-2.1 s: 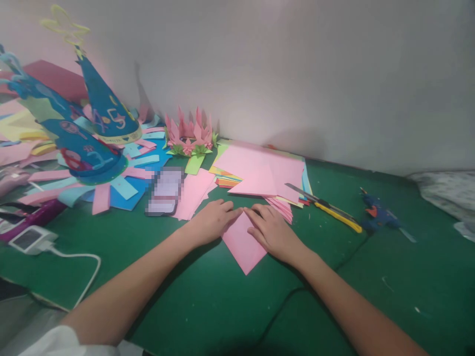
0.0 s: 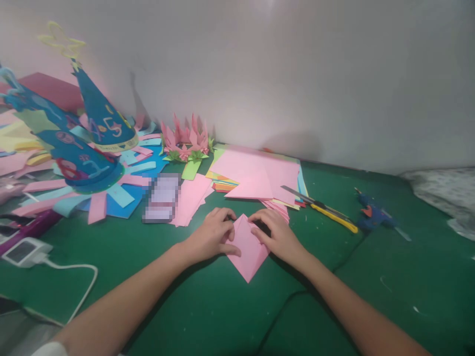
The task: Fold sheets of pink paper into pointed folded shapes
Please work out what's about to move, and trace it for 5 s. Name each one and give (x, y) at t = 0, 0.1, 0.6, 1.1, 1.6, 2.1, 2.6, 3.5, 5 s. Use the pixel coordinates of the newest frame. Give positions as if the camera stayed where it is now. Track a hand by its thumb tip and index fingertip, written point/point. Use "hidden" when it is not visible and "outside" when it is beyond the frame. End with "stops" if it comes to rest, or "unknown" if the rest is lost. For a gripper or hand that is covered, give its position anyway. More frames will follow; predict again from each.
pink paper sheet with pointed folds: (246, 248) (247, 248) (247, 244) (245, 236) (250, 240) (242, 234) (244, 238) (243, 237) (242, 233)
left hand: (240, 255)/(231, 240) (241, 255)/(233, 240) (242, 250)/(236, 237) (240, 233)/(229, 231) (221, 225)/(230, 230) (221, 240)/(234, 241) (238, 239)/(243, 216) (247, 271)/(242, 215) (236, 253)/(232, 239)
right hand: (253, 228)/(249, 223) (256, 229)/(251, 221) (261, 223)/(260, 207) (259, 228)/(262, 227) (276, 231)/(271, 236) (269, 233)/(261, 241) (256, 232)/(248, 232) (247, 251)/(253, 239) (253, 254)/(245, 232)

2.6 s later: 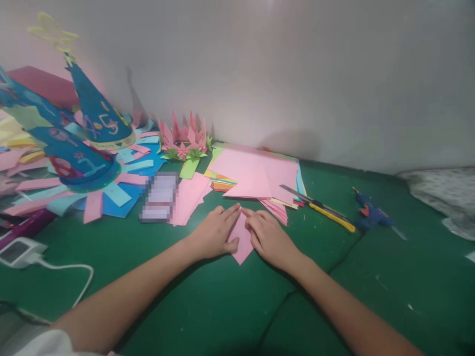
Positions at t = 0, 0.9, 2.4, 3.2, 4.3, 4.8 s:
pink paper sheet with pointed folds: (242, 237) (241, 236) (240, 233) (239, 219) stops
left hand: (236, 239)/(242, 215) (245, 271)/(240, 214) (234, 253)/(231, 239) (225, 220)/(224, 224) (232, 225)/(232, 228) (235, 225)/(232, 223)
right hand: (254, 231)/(246, 231) (246, 250)/(252, 239) (251, 253)/(244, 231) (257, 221)/(249, 219) (257, 222)/(248, 217) (268, 225)/(252, 219)

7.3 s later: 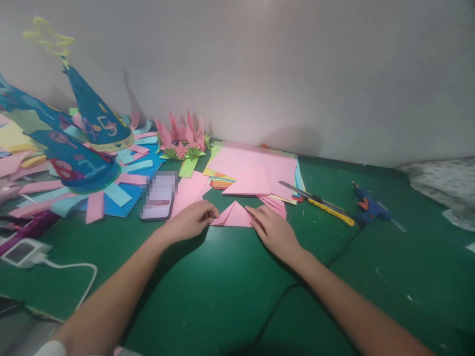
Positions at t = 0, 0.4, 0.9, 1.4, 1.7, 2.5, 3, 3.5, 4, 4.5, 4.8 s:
pink paper sheet with pointed folds: (235, 216) (240, 217) (242, 222) (240, 223) (241, 222) (242, 221) (242, 221) (241, 220) (239, 219) (240, 216) (241, 220)
left hand: (212, 219)/(218, 219) (233, 217)/(234, 205) (235, 217)/(236, 215) (231, 217)/(235, 219) (232, 220)/(235, 223) (238, 230)/(237, 232) (237, 230)/(238, 235) (233, 236)/(243, 235) (238, 233)/(240, 234) (237, 229)/(229, 234) (259, 221)/(274, 221)
right hand: (253, 220)/(246, 210) (253, 223)/(246, 214) (251, 219)/(249, 219) (252, 221)/(247, 219) (251, 222)/(246, 224) (252, 225)/(248, 230) (252, 226)/(247, 230) (252, 228)/(244, 227) (249, 229)/(239, 224) (245, 235)/(239, 228) (249, 231)/(241, 225)

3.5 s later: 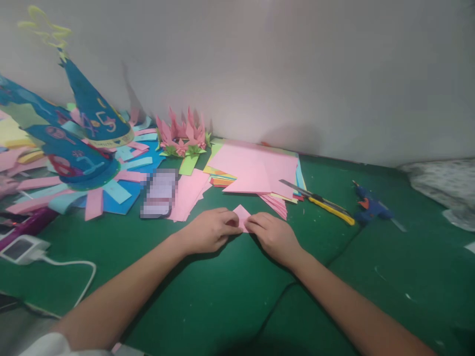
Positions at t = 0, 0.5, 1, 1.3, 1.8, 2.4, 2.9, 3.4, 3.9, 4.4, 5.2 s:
pink paper sheet with diagonal crease: (252, 180) (252, 180) (252, 180) (252, 180) (252, 180) (252, 180) (253, 180) (254, 194) (243, 205) (237, 212) (237, 223)
left hand: (234, 234)/(243, 233) (238, 231)/(240, 232) (237, 227)/(230, 232) (260, 219)/(275, 219) (286, 216)/(286, 222) (290, 203)/(295, 210) (241, 192)/(246, 178) (241, 211)/(240, 196) (236, 212)/(234, 189) (222, 220)/(234, 204) (240, 228)/(249, 208)
right hand: (252, 226)/(245, 225) (249, 227)/(239, 222) (245, 234)/(239, 226) (249, 230)/(242, 224) (250, 231)/(245, 229) (260, 219)/(268, 206) (254, 231)/(240, 226) (261, 216)/(254, 206) (257, 221)/(251, 225) (255, 232)/(245, 234) (255, 228)/(252, 218)

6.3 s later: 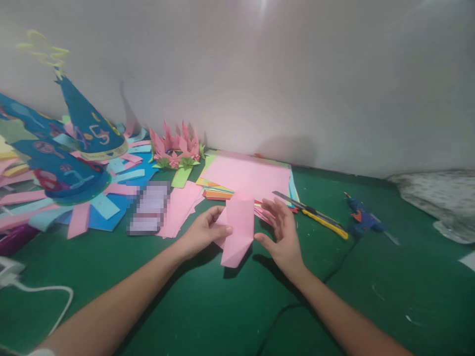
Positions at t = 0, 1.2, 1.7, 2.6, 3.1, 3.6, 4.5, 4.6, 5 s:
pink paper sheet with diagonal crease: (237, 229) (242, 242) (243, 240) (245, 238) (245, 240) (244, 243) stops
left hand: (234, 230)/(232, 214) (243, 238)/(239, 219) (241, 233)/(231, 218) (239, 232)/(224, 229) (237, 233)/(239, 229) (237, 237)/(241, 222) (238, 239)/(244, 219) stops
right hand: (257, 234)/(273, 201) (240, 239)/(237, 240) (239, 237)/(238, 235) (242, 232)/(241, 233) (241, 234)/(241, 235) (245, 229)/(240, 233) (243, 231)/(242, 233) (244, 232)/(242, 233) (247, 228)/(242, 231)

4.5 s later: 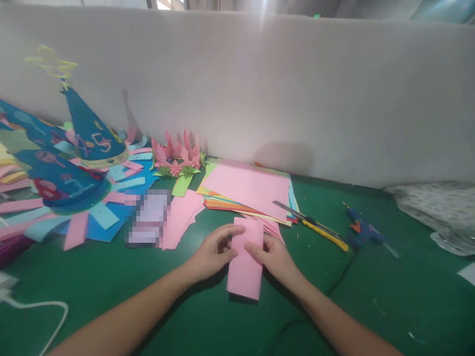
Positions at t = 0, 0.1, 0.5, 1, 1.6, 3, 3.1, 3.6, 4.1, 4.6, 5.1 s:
pink paper sheet with diagonal crease: (246, 259) (246, 258) (245, 258) (246, 257) (244, 255) (236, 249) stops
left hand: (239, 251)/(245, 231) (240, 252)/(245, 229) (239, 251)/(245, 228) (238, 250)/(245, 229) (236, 249)/(241, 227) (226, 241)/(232, 227) (225, 241)/(232, 228) (225, 239)/(233, 233) (232, 245)/(248, 229) (230, 244)/(249, 229) (243, 253)/(247, 231)
right hand: (245, 243)/(242, 245) (245, 244)/(242, 245) (249, 241)/(243, 243) (249, 242)/(244, 245) (247, 242)/(246, 248) (240, 260)/(232, 244) (240, 260)/(232, 243) (240, 261)/(232, 244) (239, 260)/(231, 245) (248, 248)/(242, 243) (244, 255)/(248, 257)

